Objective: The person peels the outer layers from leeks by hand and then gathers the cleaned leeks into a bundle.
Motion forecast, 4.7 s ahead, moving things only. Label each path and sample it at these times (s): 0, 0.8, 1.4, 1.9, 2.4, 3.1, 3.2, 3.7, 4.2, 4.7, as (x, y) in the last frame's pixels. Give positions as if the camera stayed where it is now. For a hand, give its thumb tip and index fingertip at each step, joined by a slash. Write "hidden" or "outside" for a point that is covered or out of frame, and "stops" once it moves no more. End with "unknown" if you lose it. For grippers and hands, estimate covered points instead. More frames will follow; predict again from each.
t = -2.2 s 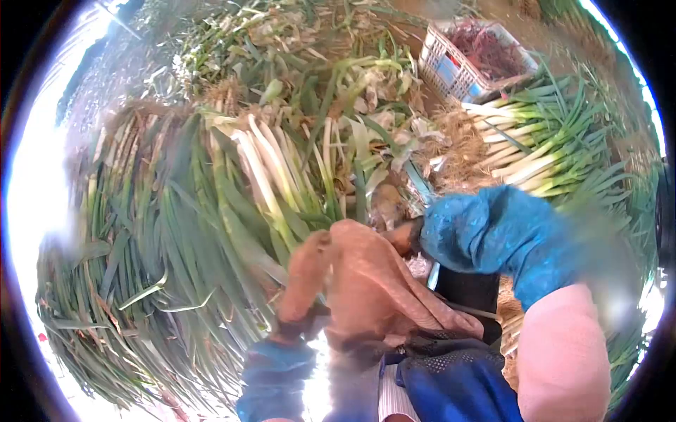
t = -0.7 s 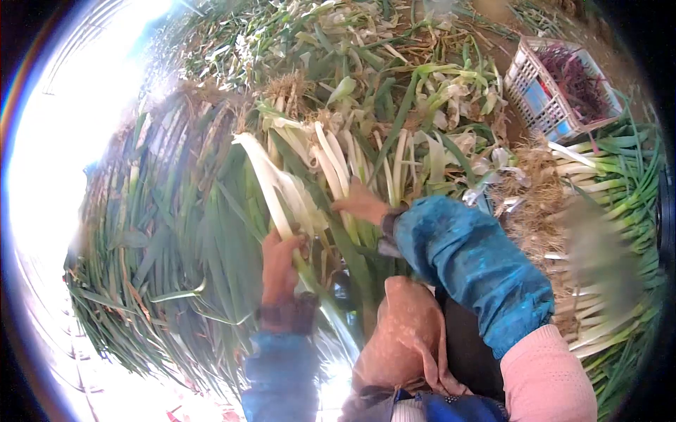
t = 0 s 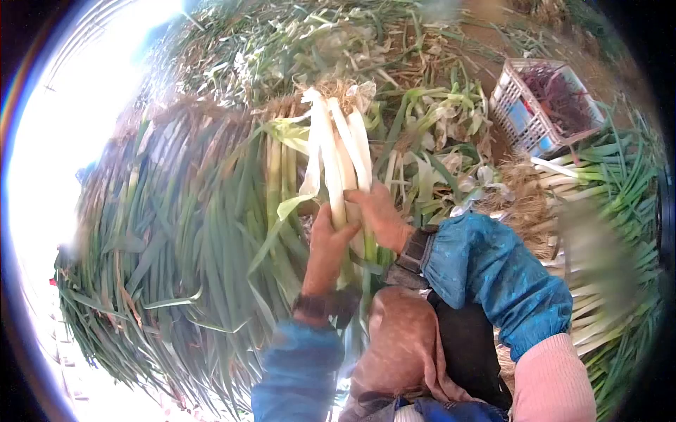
small bunch of leeks: (349, 200) (323, 288) (322, 285) (323, 296) (250, 297) (314, 292) (303, 304) (351, 302) (535, 216) (606, 335)
left hand: (352, 224)/(342, 204) (328, 342)/(350, 299) (320, 344)/(350, 304) (318, 356)/(339, 321) (270, 324)/(278, 297) (330, 325)/(337, 310) (328, 343)/(332, 322) (333, 326)/(338, 308) (272, 285)/(275, 266) (274, 235)/(276, 223)
right hand: (348, 191)/(348, 183) (374, 40)/(380, 4) (327, 275)/(307, 241) (426, 80)/(415, 71) (449, 287)/(454, 246) (289, 146)/(297, 140) (316, 38)/(323, 37) (310, 232)/(264, 231) (613, 153)/(606, 107) (582, 327)/(588, 317)

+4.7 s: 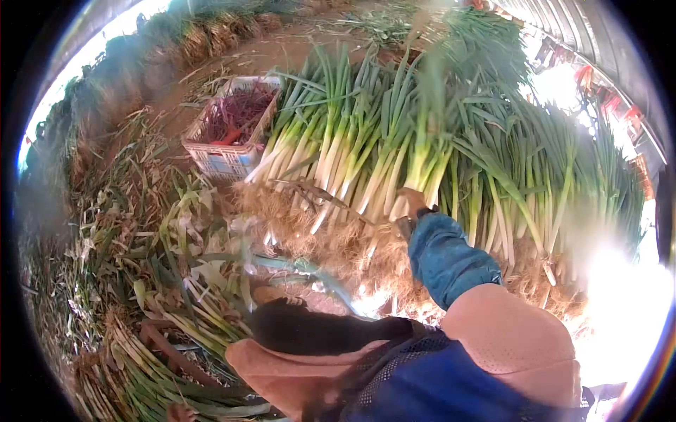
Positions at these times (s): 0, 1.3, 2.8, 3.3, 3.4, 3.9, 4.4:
large bunch of leeks: (217, 322) (222, 334) (214, 335) (221, 339) (221, 337) (219, 331) (226, 329)
left hand: (168, 394)/(165, 387) (222, 340)/(222, 346) (220, 341)/(221, 340) (225, 344)/(226, 345) (224, 343)/(226, 344) (224, 339)/(228, 340) (237, 332)/(233, 341)
right hand: (401, 200)/(396, 191) (209, 301)/(198, 290) (180, 283)/(176, 283) (199, 288)/(196, 286) (210, 314)/(210, 311) (167, 245)/(165, 238) (220, 311)/(221, 308)

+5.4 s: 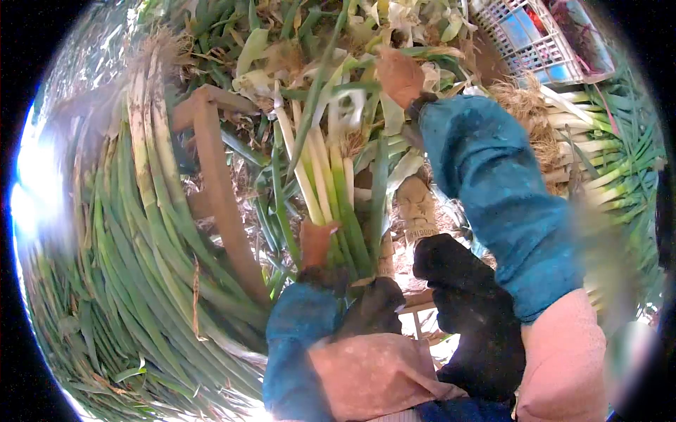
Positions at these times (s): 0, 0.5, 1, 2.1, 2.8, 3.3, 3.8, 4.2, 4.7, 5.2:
large bunch of leeks: (331, 200) (324, 203) (328, 198) (235, 207) outside (435, 420) outside (415, 415) outside outside
left hand: (337, 224)/(325, 221) (326, 230)/(317, 225) (316, 203)/(319, 201) (242, 264)/(237, 218) outside outside outside outside outside outside
right hand: (377, 69)/(376, 69) (344, 171)/(346, 161) (346, 166)/(349, 171) (248, 239)/(239, 203) unknown

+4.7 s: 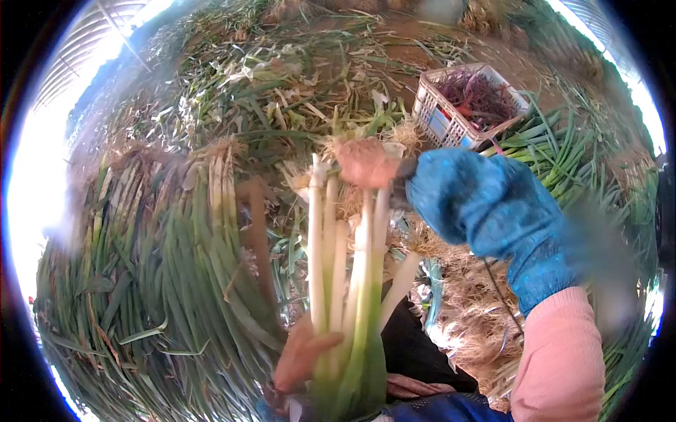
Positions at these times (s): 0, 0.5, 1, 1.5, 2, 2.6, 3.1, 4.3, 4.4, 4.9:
large bunch of leeks: (349, 306) (346, 303) (352, 303) (351, 301) (355, 299) (354, 294) (346, 303) (335, 315) (333, 313) (339, 317)
left hand: (340, 339)/(338, 323) (338, 333)/(332, 314) (338, 334)/(333, 313) (340, 336)/(336, 312) (345, 336)/(338, 306) (346, 333)/(334, 304) (334, 336)/(328, 313) (321, 352)/(320, 317) (320, 352)/(320, 317) (326, 347)/(324, 315)
right hand: (341, 182)/(340, 158) (331, 162)/(334, 140) (317, 190)/(332, 177) (335, 170)/(341, 166) (348, 156)/(357, 149) (313, 144)/(333, 136) (348, 131)/(363, 114) (317, 238)/(306, 214) (307, 226)/(295, 211) (380, 99)/(391, 90)

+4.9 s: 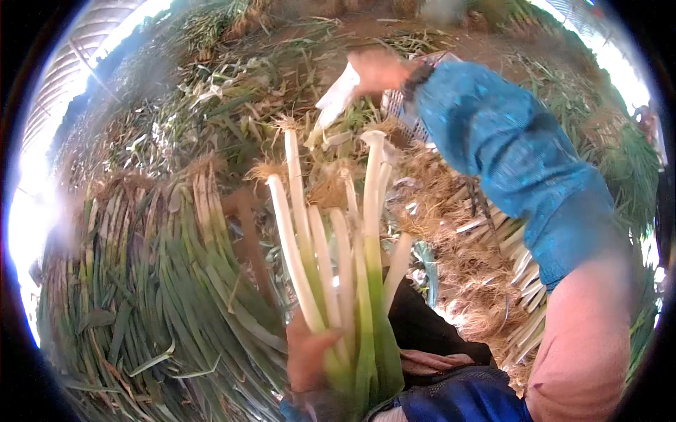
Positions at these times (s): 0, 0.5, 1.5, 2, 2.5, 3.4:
large bunch of leeks: (346, 301) (346, 294) (343, 290) (364, 307) stops
left hand: (340, 332)/(332, 302) (335, 331)/(327, 302) (331, 328)/(329, 301) (354, 342)/(352, 315) (359, 340)/(352, 310) (360, 338)/(348, 313)
right hand: (353, 95)/(361, 85) (379, 88)/(380, 85) (386, 96)/(375, 81) (365, 201)/(374, 195) (378, 176)/(385, 171) (311, 230)/(303, 204)

